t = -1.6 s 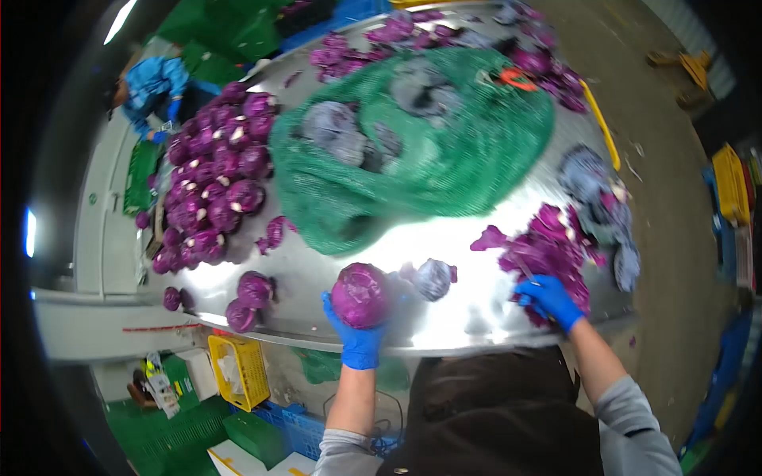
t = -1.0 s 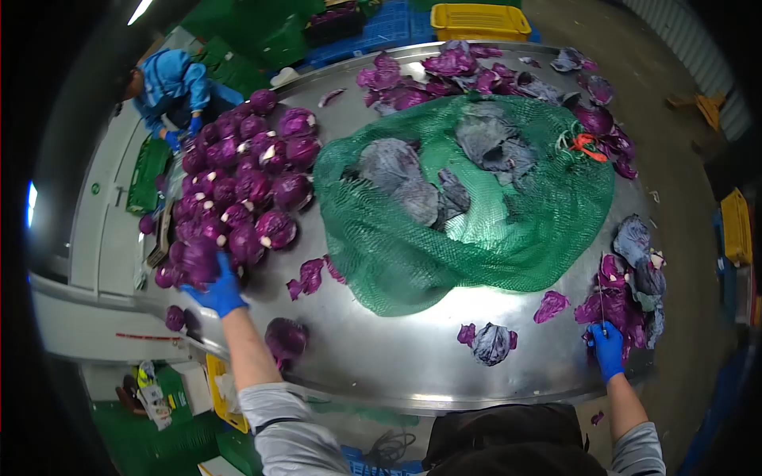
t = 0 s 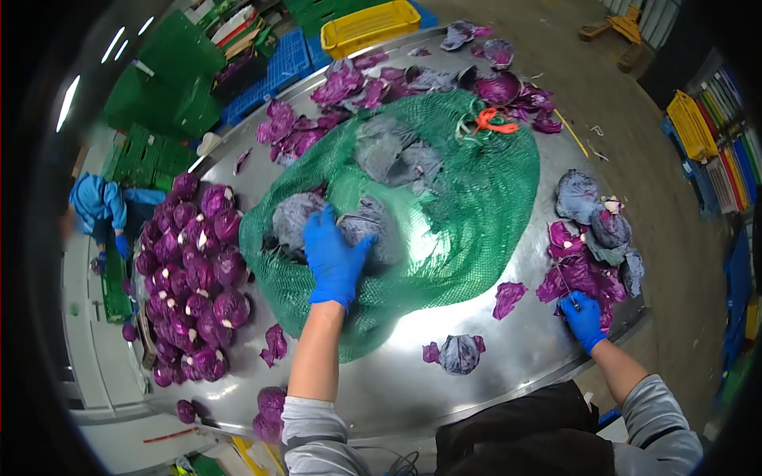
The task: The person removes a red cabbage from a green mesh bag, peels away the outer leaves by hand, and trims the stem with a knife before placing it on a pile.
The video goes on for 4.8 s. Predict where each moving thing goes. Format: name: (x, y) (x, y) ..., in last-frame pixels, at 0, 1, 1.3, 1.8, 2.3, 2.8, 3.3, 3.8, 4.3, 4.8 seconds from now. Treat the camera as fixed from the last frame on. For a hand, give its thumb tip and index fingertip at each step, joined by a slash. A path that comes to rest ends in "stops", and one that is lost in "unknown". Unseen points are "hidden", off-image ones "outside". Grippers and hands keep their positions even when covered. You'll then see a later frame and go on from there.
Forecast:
red cabbage: (368, 230) (519, 329) (533, 337) (533, 336) (537, 335) (510, 336) (529, 339) (536, 332) (525, 349) (530, 351)
knife: (568, 290) (570, 280) (571, 332) (571, 342) (557, 326) (580, 295) (542, 319) (544, 310) (542, 310) (539, 328)
cabbage stem piece with leaf: hidden hidden hidden hidden (554, 312) (589, 285) (585, 328) stops
left hand: (374, 238)/(334, 213) (545, 363)/(521, 300) (561, 357)/(527, 319) (556, 359)/(522, 317) (559, 356)/(533, 316) (539, 349)/(502, 320) (553, 363)/(534, 318) (563, 344)/(532, 317) (560, 365)/(523, 336) (559, 368)/(534, 342)
right hand: (562, 300)/(567, 306) (570, 301)/(569, 300) (571, 343)/(571, 334) (574, 362)/(572, 357) (550, 340)/(551, 334) (580, 307)/(576, 302) (554, 342)/(549, 310) (556, 330)/(550, 311) (541, 343)/(538, 321) (542, 347)/(536, 321)

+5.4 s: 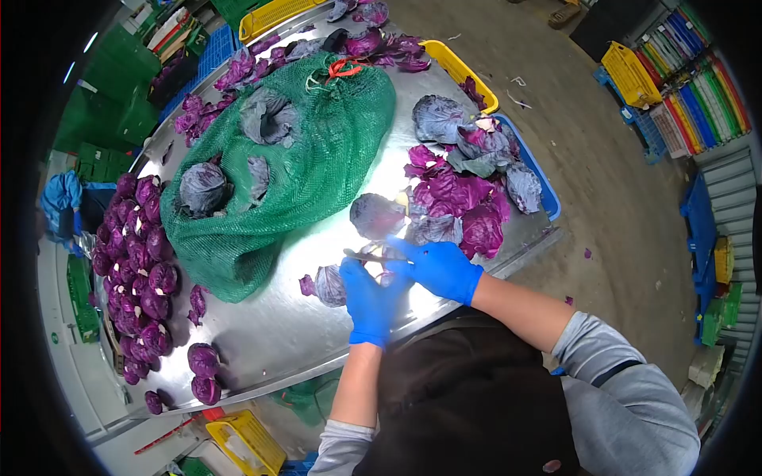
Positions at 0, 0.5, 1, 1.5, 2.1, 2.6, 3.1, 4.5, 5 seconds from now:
red cabbage: (383, 269) (383, 264) (386, 285) (382, 290) (372, 281) (369, 287) (392, 287) (382, 281) (383, 277)
knife: (374, 257) (366, 234) (390, 253) (394, 234) (393, 269) (437, 252) (396, 252) (384, 256) (369, 251)
left hand: (407, 271)/(357, 254) (413, 275)/(354, 251) (405, 298)/(357, 270) (402, 308)/(358, 277) (395, 289)/(352, 266) (383, 295)/(342, 275) (410, 295)/(356, 275) (404, 293)/(349, 268) (406, 287)/(354, 265)
right hand: (399, 273)/(388, 254) (384, 248)/(384, 237) (390, 261)/(395, 244) (408, 259)/(408, 247) (390, 287)/(391, 258) (430, 260)/(439, 265) (393, 262)/(397, 259) (404, 271)/(400, 232) (392, 266)/(383, 251)

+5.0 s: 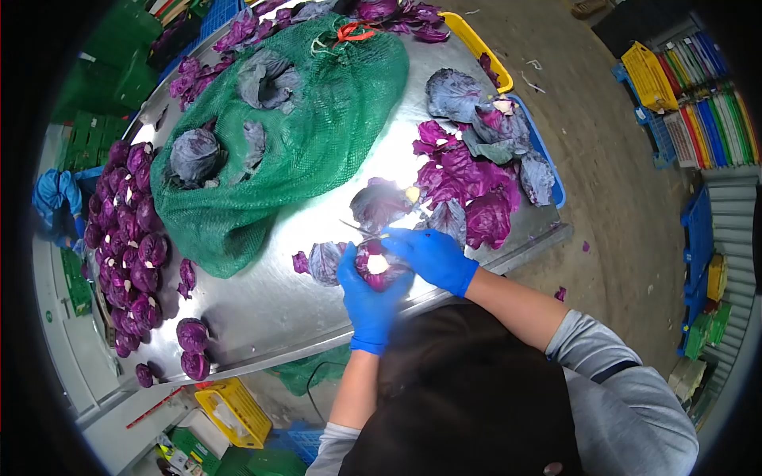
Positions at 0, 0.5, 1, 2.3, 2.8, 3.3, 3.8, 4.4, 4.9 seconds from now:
red cabbage: (382, 263) (379, 279) (377, 271) (426, 244) (416, 267) (383, 266) (381, 265) (377, 276) (374, 267)
knife: (369, 233) (410, 211) (436, 222) (412, 221) (446, 202) (405, 245) (430, 232) (433, 206) (368, 255)
left hand: (407, 275)/(352, 248) (399, 297)/(348, 262) (395, 286)/(346, 254) (446, 256)/(406, 219) (442, 278)/(391, 251) (404, 279)/(353, 256) (400, 278)/(353, 252) (394, 300)/(350, 255) (398, 274)/(346, 252)
right hand: (394, 252)/(384, 235) (404, 217)/(408, 208) (429, 240)/(428, 217) (435, 237)/(418, 218) (443, 212)/(444, 213) (391, 266)/(386, 231) (422, 258)/(425, 230) (429, 232)/(435, 221) (399, 260)/(398, 248)

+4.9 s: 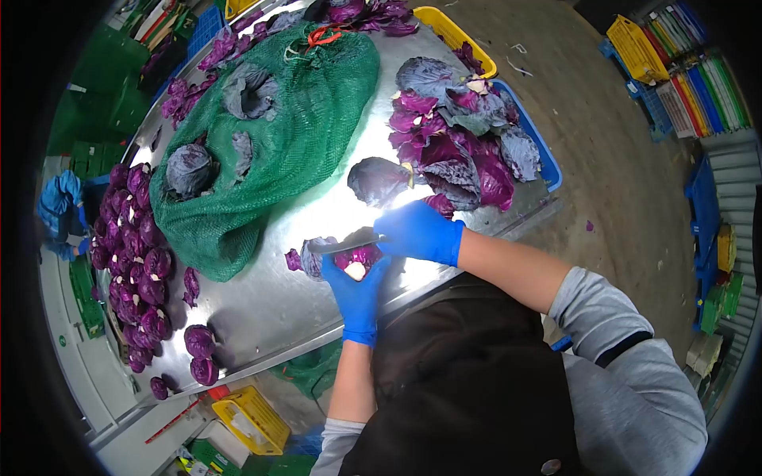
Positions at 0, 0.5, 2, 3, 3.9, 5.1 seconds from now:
red cabbage: (358, 256) (343, 269) (344, 258) (346, 260) (324, 284) (171, 304)
knife: (351, 244) (413, 187) (384, 230) (328, 246) (383, 235) (422, 125)
left hand: (382, 260)/(332, 243) (344, 288)/(318, 249) (328, 280)/(316, 245) (310, 271)/(327, 241) (278, 299)/(297, 255) (154, 328)/(155, 305)
right hand: (382, 246)/(381, 235) (404, 211)/(402, 203) (376, 257)/(380, 233) (354, 260)/(345, 222) (371, 246)/(373, 252) (418, 142)/(415, 143)

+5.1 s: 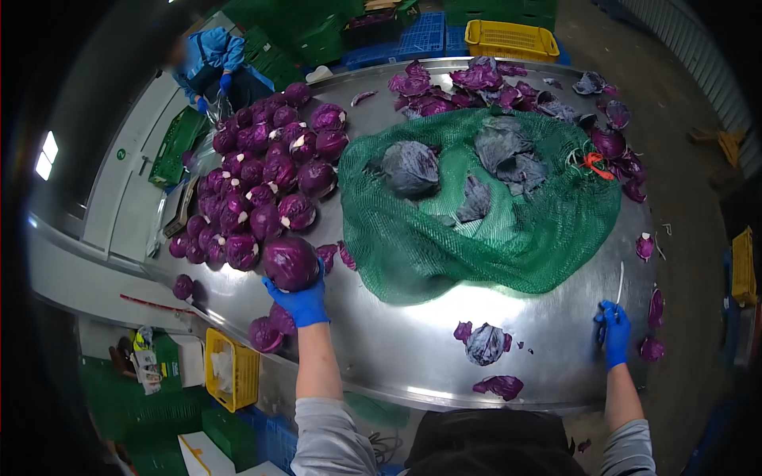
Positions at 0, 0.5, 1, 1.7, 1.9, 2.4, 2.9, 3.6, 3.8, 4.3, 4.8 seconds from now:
red cabbage: (290, 263) (327, 252) (313, 243) (297, 212) stops
red cabbage: (410, 168) (410, 168) (410, 168) (417, 167) (416, 181) (414, 200) (423, 202) (550, 242) (536, 241) (534, 278) (543, 347)
knife: (619, 295) (616, 298) (615, 299) (611, 301) (610, 301) (607, 310) (601, 312) (631, 281) (608, 246) (596, 279) (580, 371)
left hand: (264, 278)/(280, 256) (301, 259)/(304, 219) (278, 242)/(292, 226) (419, 177)/(426, 134) (440, 201)/(442, 157) (441, 213)/(425, 176) (431, 187)/(425, 169) (526, 222)/(514, 213) (552, 220)/(538, 217) (568, 287)/(547, 244) (562, 369)/(563, 323)
right hand: (610, 306)/(606, 303) (601, 310)/(598, 311) (603, 311)/(600, 312) (600, 313)/(597, 313) (600, 311)/(596, 313) (600, 311)/(596, 316) (598, 316)/(595, 318) (620, 289)/(617, 284) (606, 248)/(603, 241) (584, 293)/(579, 284) (568, 383)/(571, 371)

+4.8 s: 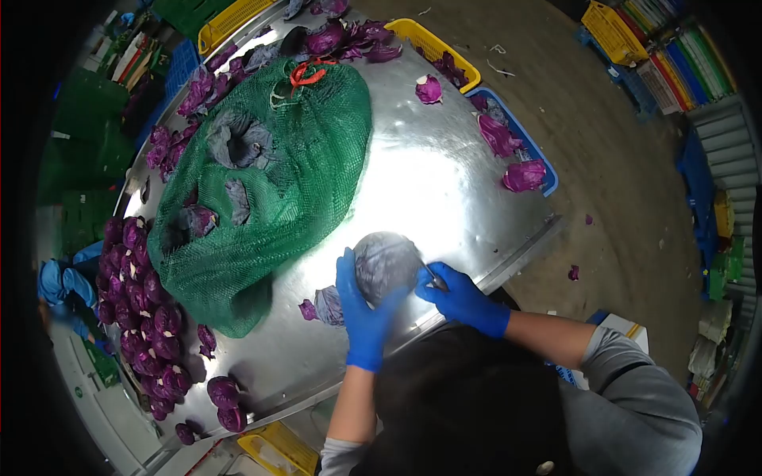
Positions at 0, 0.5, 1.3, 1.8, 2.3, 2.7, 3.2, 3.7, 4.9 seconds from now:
red cabbage: (386, 268) (370, 258) (356, 243) (348, 236) (380, 253) (389, 256) (394, 272) (396, 263) (403, 260)
knife: (427, 271) (406, 246) (390, 236) (379, 224) (418, 238) (420, 232) (430, 240) (382, 248) (427, 212)
cabbage stem piece with leaf: hidden hidden hidden hidden hidden (405, 225) (465, 155) stops
left hand: (396, 289)/(348, 253) (371, 270)/(341, 250) (365, 260)/(319, 228) (338, 236)/(317, 223) (371, 250)/(350, 239) (379, 274)/(351, 247) (408, 284)/(364, 241) (431, 266)/(368, 236) (427, 280)/(370, 249)
right hand: (420, 294)/(418, 277) (415, 274)/(409, 270) (409, 267)/(404, 257) (391, 245)/(394, 241) (421, 253)/(422, 246) (426, 253)/(415, 226) (426, 250)/(423, 228) (405, 265)/(402, 238) (420, 212)/(418, 213)

